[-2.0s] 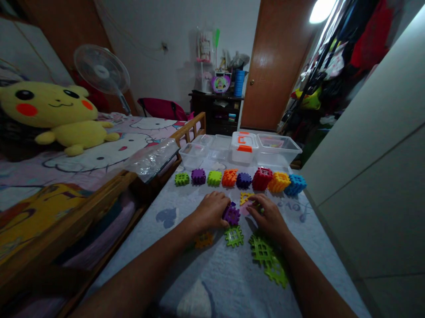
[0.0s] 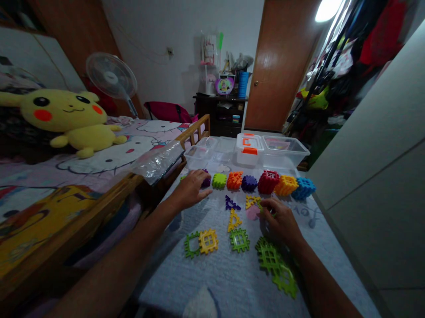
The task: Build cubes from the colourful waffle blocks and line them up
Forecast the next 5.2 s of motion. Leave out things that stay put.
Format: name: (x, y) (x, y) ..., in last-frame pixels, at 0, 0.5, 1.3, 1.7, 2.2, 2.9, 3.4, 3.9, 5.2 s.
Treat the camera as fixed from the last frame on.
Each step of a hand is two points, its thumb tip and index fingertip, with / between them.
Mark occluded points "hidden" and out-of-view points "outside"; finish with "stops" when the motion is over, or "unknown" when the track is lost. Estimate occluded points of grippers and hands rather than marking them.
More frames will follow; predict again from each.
green window waffle square: (239, 239) (239, 239) (239, 239) (239, 239) (239, 239) (238, 237) (238, 225) (233, 226) (192, 222)
green lattice waffle square: (268, 255) (268, 255) (269, 244) (252, 232) (243, 223) (251, 217) stops
solid green waffle square: hidden hidden hidden (263, 245) (263, 245) (263, 245) (261, 243) (263, 233) (260, 218)
left hand: (211, 191)/(211, 181) (205, 254)/(213, 232) (274, 275)/(280, 271) (245, 240)/(253, 236) (232, 221)/(240, 218) (242, 256)/(239, 224) (235, 219)/(238, 220) (239, 245)/(236, 216) (196, 228)/(197, 214)
right hand: (263, 209)/(260, 208) (261, 216)/(258, 215) (265, 212)/(258, 205) (266, 232)/(259, 219) (252, 232)/(247, 228) (266, 218)/(267, 219) (265, 238)/(264, 235) (268, 225)/(268, 225) (265, 214)/(263, 212)

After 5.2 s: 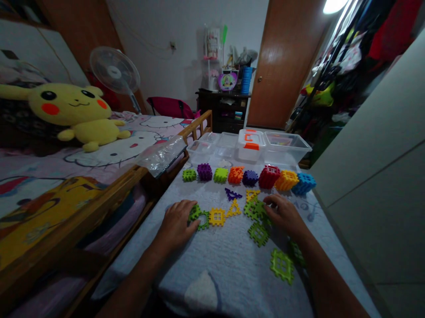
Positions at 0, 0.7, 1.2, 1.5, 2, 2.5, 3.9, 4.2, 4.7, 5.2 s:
green arch waffle square: (202, 220) (202, 220) (199, 215) (197, 231) (197, 228) (217, 228) (230, 231) stops
green lattice waffle square: (251, 210) (251, 210) (251, 210) (251, 210) (251, 210) (251, 210) (250, 212) (244, 212) (234, 217) (234, 217)
solid green waffle square: (260, 210) (261, 209) (261, 208) (262, 206) (262, 206) (261, 208) (227, 202) (233, 206) (233, 213) (234, 214)
left hand: (198, 218)/(199, 205) (198, 221)/(200, 204) (198, 224)/(202, 222) (194, 222)/(201, 218) (199, 240)/(199, 219) (218, 240)/(220, 219) (225, 211)/(228, 194) (229, 215)/(233, 197) (229, 224)/(235, 205) (232, 225)/(236, 204)
right hand: (265, 207)/(263, 205) (260, 215)/(258, 200) (260, 213)/(258, 202) (260, 212)/(258, 202) (261, 212)/(260, 201) (261, 217)/(260, 195) (253, 220)/(254, 209) (248, 221)/(245, 204) (239, 224)/(237, 206) (239, 225)/(236, 201)

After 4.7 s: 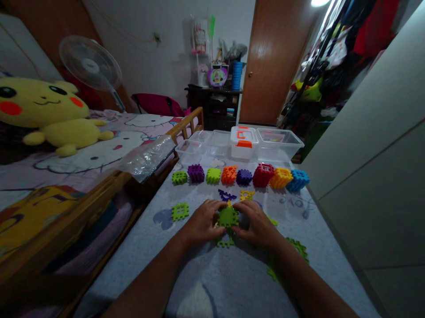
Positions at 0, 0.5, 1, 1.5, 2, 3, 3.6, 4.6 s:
green window waffle square: (180, 211) (180, 211) (180, 211) (180, 211) (180, 211) (180, 211) (180, 211) (227, 235)
green lattice waffle square: (229, 219) (229, 220) (228, 220) (220, 208) (182, 181) (179, 176) hidden hidden
solid green waffle square: (228, 216) (228, 217) (227, 218) (220, 205) (182, 178) (178, 174) stops
left hand: (223, 228)/(230, 207) (227, 229)/(230, 207) (226, 231)/(233, 209) (222, 219)/(221, 197) (187, 189)/(184, 173) (179, 183)/(181, 165) (181, 221)/(185, 204) (224, 250)/(229, 231)
right hand: (234, 227)/(231, 209) (234, 229)/(230, 203) (235, 229)/(229, 208) (241, 219)/(239, 195) (247, 211)/(243, 201) (249, 210)/(244, 203) (248, 210)/(244, 205) (256, 205)/(252, 199)

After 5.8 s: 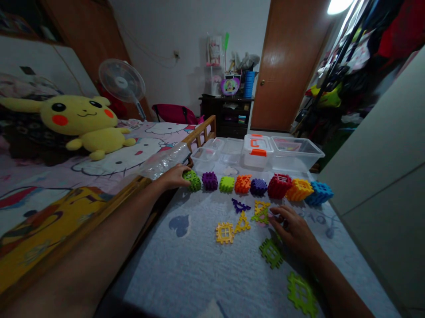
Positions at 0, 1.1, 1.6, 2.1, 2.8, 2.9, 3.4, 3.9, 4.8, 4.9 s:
green slotted waffle square: (271, 253) (271, 253) (273, 251) (267, 244) stops
green grid waffle square: hidden (321, 278) (321, 278) (321, 278) (331, 285) (330, 282) (263, 256) (261, 260) (266, 244) (265, 244)
left hand: (190, 183)/(192, 174) (247, 263)/(256, 256) (274, 265)/(271, 251) (269, 257)/(274, 242) (332, 296)/(322, 277) (327, 289)/(316, 277) (262, 244)/(266, 244) (257, 280)/(261, 250) (265, 256)/(266, 233) (265, 257)/(264, 232)
right hand: (272, 218)/(268, 213) (292, 217)/(286, 217) (288, 222)/(288, 226) (286, 220)/(284, 221) (288, 218)/(288, 217) (288, 218)/(287, 217) (286, 217)/(286, 217) (286, 218)/(286, 218) stops

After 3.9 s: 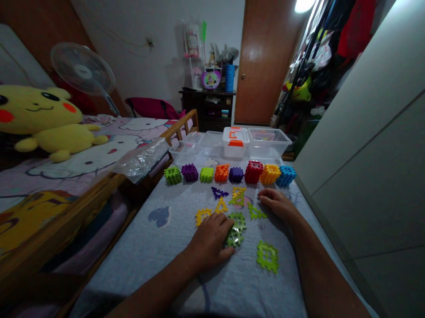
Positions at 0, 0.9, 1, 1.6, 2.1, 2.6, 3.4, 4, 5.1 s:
yellow window waffle square: (203, 216) (203, 216) (203, 216) (203, 216) (203, 216) (203, 216) (205, 218) (196, 214) (235, 224)
green slotted waffle square: (238, 222) (240, 223) (239, 223) (240, 226) (172, 185) (171, 171) hidden hidden hidden
green grid waffle square: (234, 235) (240, 222) (239, 222) (240, 225) (172, 183) (171, 170) stops
left hand: (232, 252)/(235, 228) (239, 233)/(241, 213) (239, 233)/(239, 212) (240, 237)/(237, 219) (174, 192)/(176, 181) (172, 175)/(170, 166) (203, 231)/(206, 221) (197, 217)/(200, 203) (216, 198)/(217, 196)
right hand: (258, 199)/(258, 199) (257, 199)/(256, 200) (257, 199)/(256, 200) (257, 199)/(257, 200) (257, 200)/(256, 201) (257, 199)/(256, 200) (257, 200)/(256, 200) (257, 200)/(255, 201) (238, 239)/(237, 221)

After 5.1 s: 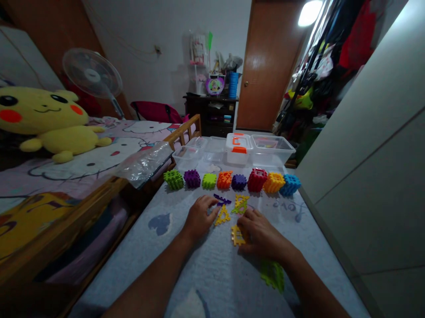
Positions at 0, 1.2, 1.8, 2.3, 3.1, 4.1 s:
yellow window waffle square: (238, 235) (276, 177) stops
lime frame waffle square: (272, 275) (272, 275) (269, 261) (232, 223) (234, 229) (210, 176)
left hand: (219, 206)/(220, 204) (215, 206)/(218, 204) (215, 205)/(216, 203) (223, 218)/(223, 202) (231, 242)/(240, 217) (208, 182)/(210, 172)
right hand: (241, 251)/(240, 231) (279, 181)/(278, 168) (274, 281)/(266, 258) (231, 219)/(225, 220) (236, 210)/(231, 238) (262, 197)/(255, 199)

